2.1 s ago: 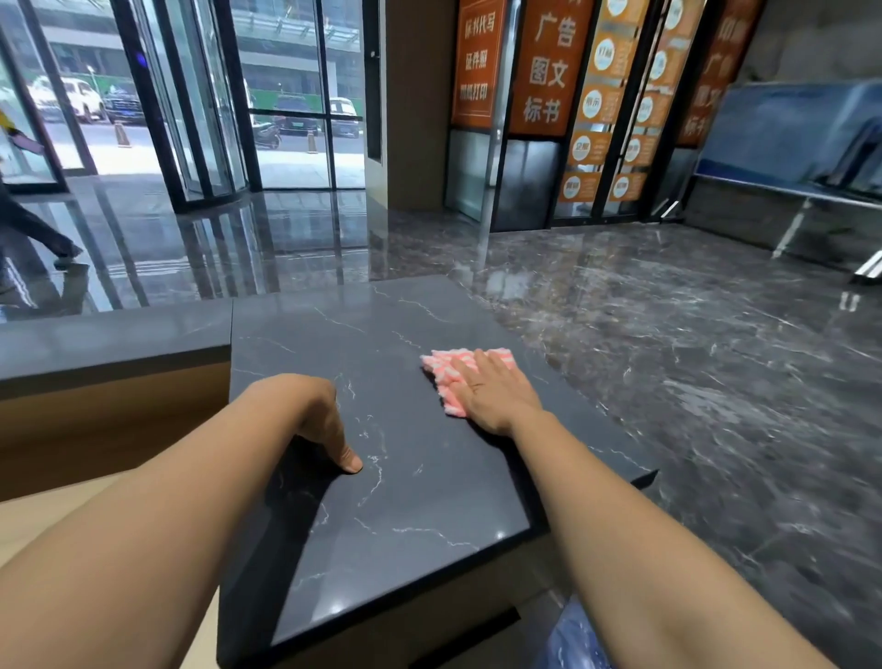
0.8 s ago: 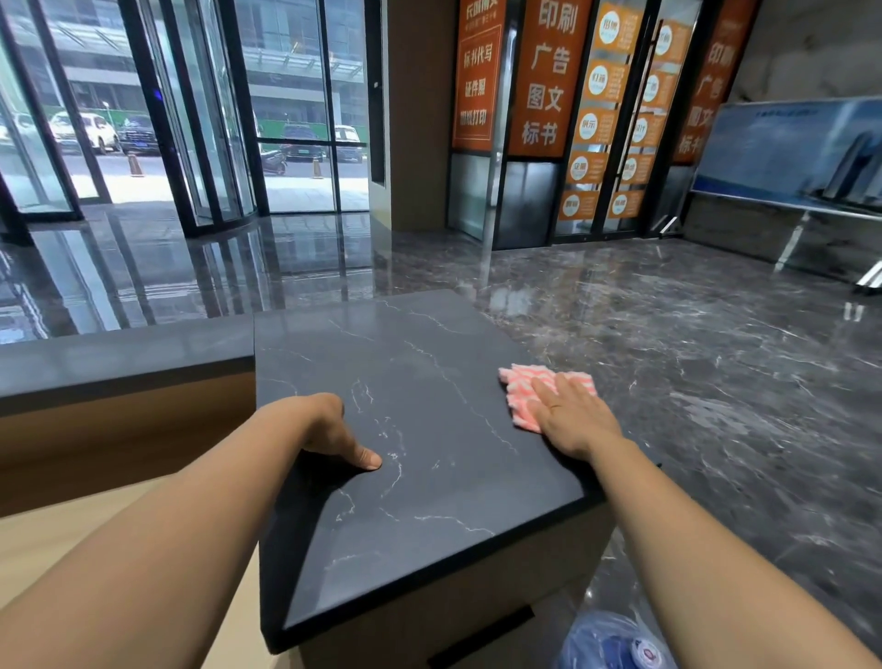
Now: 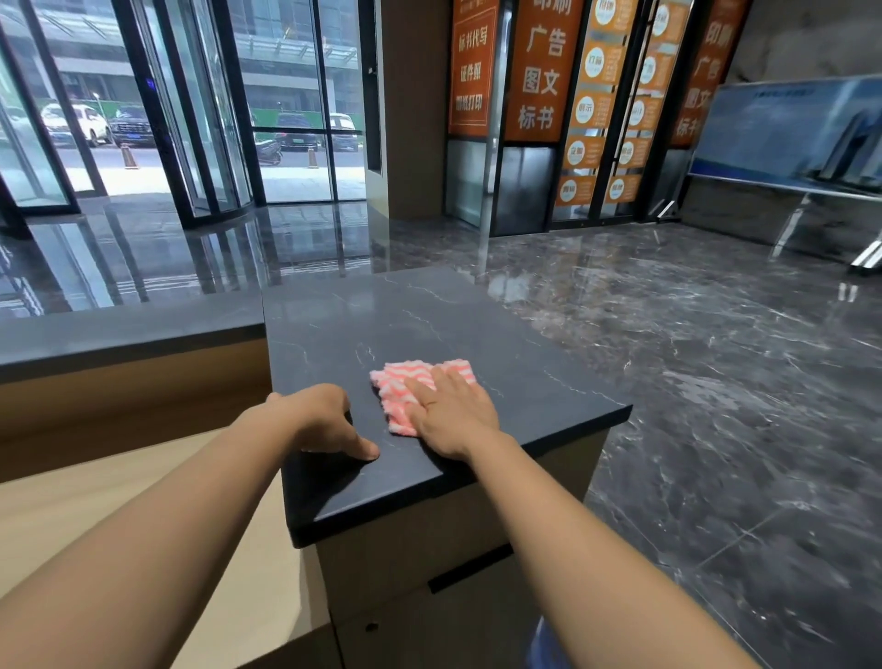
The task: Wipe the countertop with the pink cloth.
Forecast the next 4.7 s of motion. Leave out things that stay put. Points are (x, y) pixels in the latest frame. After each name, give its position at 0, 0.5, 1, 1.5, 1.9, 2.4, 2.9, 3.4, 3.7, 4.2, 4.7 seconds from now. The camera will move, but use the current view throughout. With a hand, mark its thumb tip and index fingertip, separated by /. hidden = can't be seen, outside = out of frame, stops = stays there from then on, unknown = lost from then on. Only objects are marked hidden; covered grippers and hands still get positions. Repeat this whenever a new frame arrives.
pink and white striped cloth: (420, 390) (565, 372) (456, 412) (577, 381) (474, 340) (357, 310) (291, 321) (364, 304) (290, 346) (360, 327) (390, 325)
left hand: (383, 450)/(344, 435) (380, 458)/(344, 434) (375, 456)/(343, 414) (387, 451)/(343, 420) (357, 395)/(332, 389) (285, 365)/(271, 352) (251, 336)/(267, 348) (251, 336)/(268, 349) (237, 336)/(273, 353) (243, 324)/(270, 357) (242, 364)/(273, 386)
right hand: (416, 400)/(410, 372) (547, 378)/(551, 356) (453, 422)/(447, 391) (560, 386)/(563, 362) (457, 349)/(463, 328) (337, 320)/(341, 299) (289, 326)/(281, 310) (354, 312)/(353, 295) (277, 357)/(273, 332) (351, 336)/(351, 316) (374, 333)/(379, 313)

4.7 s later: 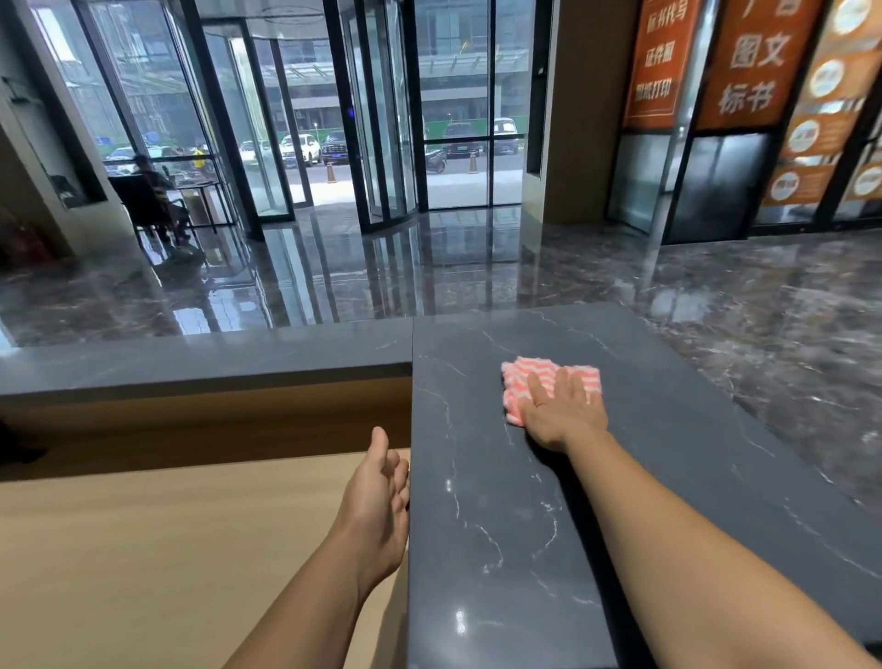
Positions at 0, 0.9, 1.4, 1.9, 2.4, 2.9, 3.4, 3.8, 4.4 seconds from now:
pink and white striped cloth: (549, 389) (525, 433) (545, 451) (442, 508) (647, 482) (432, 571) (800, 549) (633, 602) (438, 584)
left hand: (385, 431)/(414, 448) (363, 464)/(408, 489) (361, 491)/(412, 505) (368, 537)/(415, 539) (403, 589)/(433, 536) (386, 570)/(409, 582) (410, 579)/(443, 608) (408, 601)/(453, 627) (377, 616)/(448, 667)
right hand: (528, 398)/(535, 370) (514, 450)/(520, 412) (524, 467)/(532, 426) (432, 532)/(435, 476) (622, 500)/(630, 456) (405, 609)/(412, 532) (782, 577)/(765, 520) (612, 637)/(605, 550) (394, 650)/(392, 553)

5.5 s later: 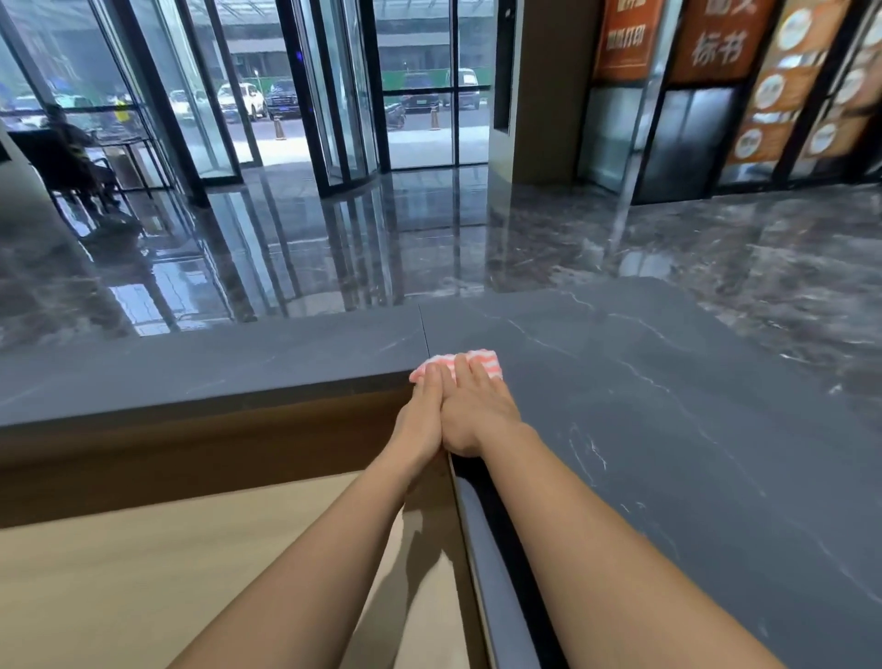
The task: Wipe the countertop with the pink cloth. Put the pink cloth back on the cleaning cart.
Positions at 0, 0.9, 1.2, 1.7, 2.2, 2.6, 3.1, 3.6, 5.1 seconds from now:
pink and white striped cloth: (458, 370) (560, 644) outside outside outside outside hidden hidden hidden
left hand: (437, 353)/(454, 385) (523, 657)/(535, 634) outside outside outside outside unknown
right hand: (440, 420)/(438, 352) outside/(513, 600) outside outside outside outside unknown

